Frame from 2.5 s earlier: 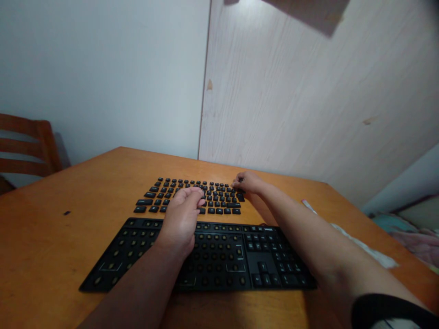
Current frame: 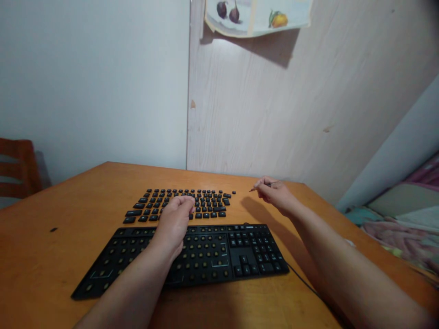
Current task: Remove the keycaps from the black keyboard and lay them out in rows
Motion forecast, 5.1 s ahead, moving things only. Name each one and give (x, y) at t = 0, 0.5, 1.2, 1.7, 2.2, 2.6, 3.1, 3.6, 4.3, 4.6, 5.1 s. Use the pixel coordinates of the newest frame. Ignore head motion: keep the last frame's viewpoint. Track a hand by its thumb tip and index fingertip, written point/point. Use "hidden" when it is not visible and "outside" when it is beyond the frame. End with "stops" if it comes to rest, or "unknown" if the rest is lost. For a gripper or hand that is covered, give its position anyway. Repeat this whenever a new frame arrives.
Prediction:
wire keycap puller with black handle: (267, 185) (265, 208) (253, 212) (250, 214) (247, 214) (244, 215) (246, 215) (252, 210) (249, 216) (246, 218) (240, 227)
small black keycap: hidden hidden hidden hidden hidden hidden (233, 227) (234, 225) (228, 222) (226, 223) (224, 221)
left hand: (195, 200)/(196, 202) (206, 205)/(205, 208) (217, 219)/(214, 223) (218, 223)/(216, 226) (219, 223)/(217, 227) (220, 224)/(217, 228) (221, 225)/(218, 227) (221, 229)/(218, 227) (231, 227)/(231, 224) (228, 228)/(227, 225) (224, 225)/(223, 222)
right hand: (255, 186)/(257, 191) (251, 210)/(250, 214) (241, 213)/(243, 221) (239, 215)/(241, 224) (238, 216)/(240, 225) (235, 219)/(239, 227) (237, 218)/(239, 223) (242, 213)/(245, 221) (234, 216)/(238, 222) (233, 219)/(232, 225) (230, 230)/(228, 224)

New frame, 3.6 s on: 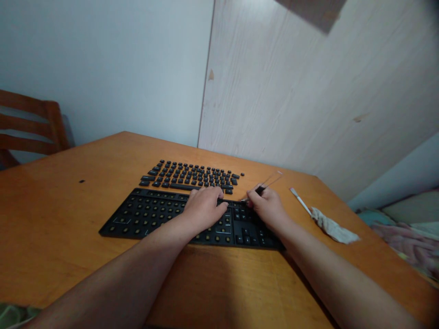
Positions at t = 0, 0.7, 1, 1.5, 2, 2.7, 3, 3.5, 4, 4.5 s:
wire keycap puller with black handle: (259, 190) (256, 193) (253, 194) (245, 203) (251, 197) (259, 174) (253, 175) stops
small black keycap: (239, 202) (234, 197) (233, 197) (231, 195) (238, 192) (251, 173) (247, 174) stops
left hand: (226, 203)/(223, 202) (237, 201)/(237, 199) (234, 202)/(233, 200) (230, 199)/(230, 196) (231, 194)/(230, 197) (229, 198)/(229, 202) stops
right hand: (248, 192)/(250, 200) (242, 191)/(244, 198) (240, 193)/(237, 200) (235, 204)/(234, 198) (243, 196)/(240, 193) (255, 176)/(253, 176) (249, 176)/(248, 177) stops

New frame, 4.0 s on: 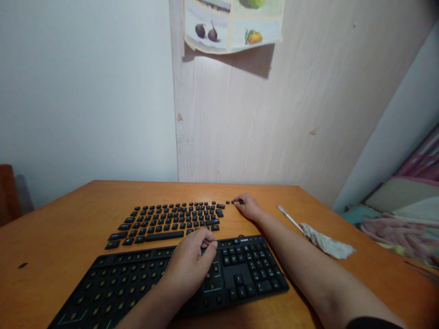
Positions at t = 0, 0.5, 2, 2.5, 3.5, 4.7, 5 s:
wire keycap puller with black handle: (240, 201) (240, 201) (261, 192) (264, 217) (247, 228) (243, 233) (246, 231)
right hand: (236, 203)/(235, 203) (236, 203)/(235, 203) (250, 192)/(252, 196) (248, 218)/(254, 225) (235, 230)/(243, 238) (233, 234)/(238, 241) (237, 231)/(241, 239)

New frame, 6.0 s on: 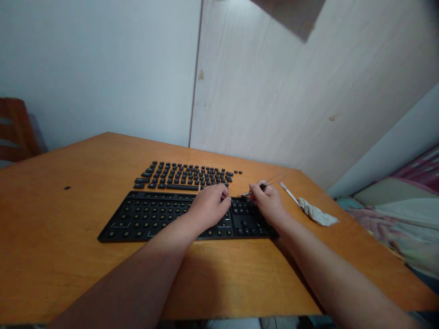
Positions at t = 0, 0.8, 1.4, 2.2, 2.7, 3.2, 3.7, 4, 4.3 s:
wire keycap puller with black handle: (262, 186) (256, 193) (253, 197) (250, 199) (272, 172) (257, 173) (251, 173) stops
small black keycap: (244, 196) (236, 195) (233, 192) (236, 193) (260, 168) (250, 171) (245, 172) stops
left hand: (229, 199)/(229, 200) (238, 198)/(235, 196) (234, 196)/(232, 192) (233, 195)/(233, 191) (231, 195)/(230, 196) stops
right hand: (250, 184)/(254, 196) (245, 189)/(245, 200) (245, 195)/(237, 187) (241, 197)/(237, 193) (260, 172)/(259, 172) (250, 174)/(250, 174) (245, 174)/(245, 174) stops

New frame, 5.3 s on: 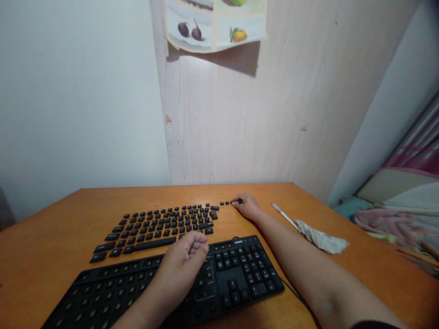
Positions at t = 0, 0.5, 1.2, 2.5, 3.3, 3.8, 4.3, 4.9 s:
wire keycap puller with black handle: (239, 201) (240, 201) (241, 199) hidden (268, 208) (260, 214) (234, 230) (231, 236)

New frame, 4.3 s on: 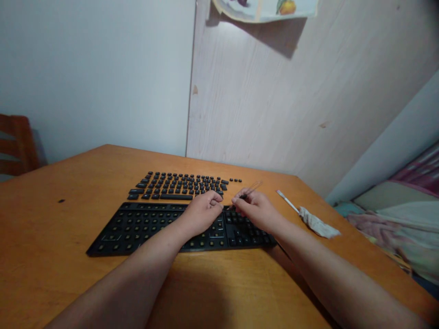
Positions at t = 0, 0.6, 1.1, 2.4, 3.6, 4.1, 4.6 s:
wire keycap puller with black handle: (244, 196) (241, 201) (237, 203) (239, 202) (248, 199) (245, 201) (247, 203)
right hand: (233, 200)/(235, 205) (231, 205)/(234, 210) (229, 207)/(229, 212) (230, 206)/(231, 211) (237, 198)/(241, 209) (233, 200)/(236, 209) (236, 202)/(231, 199)

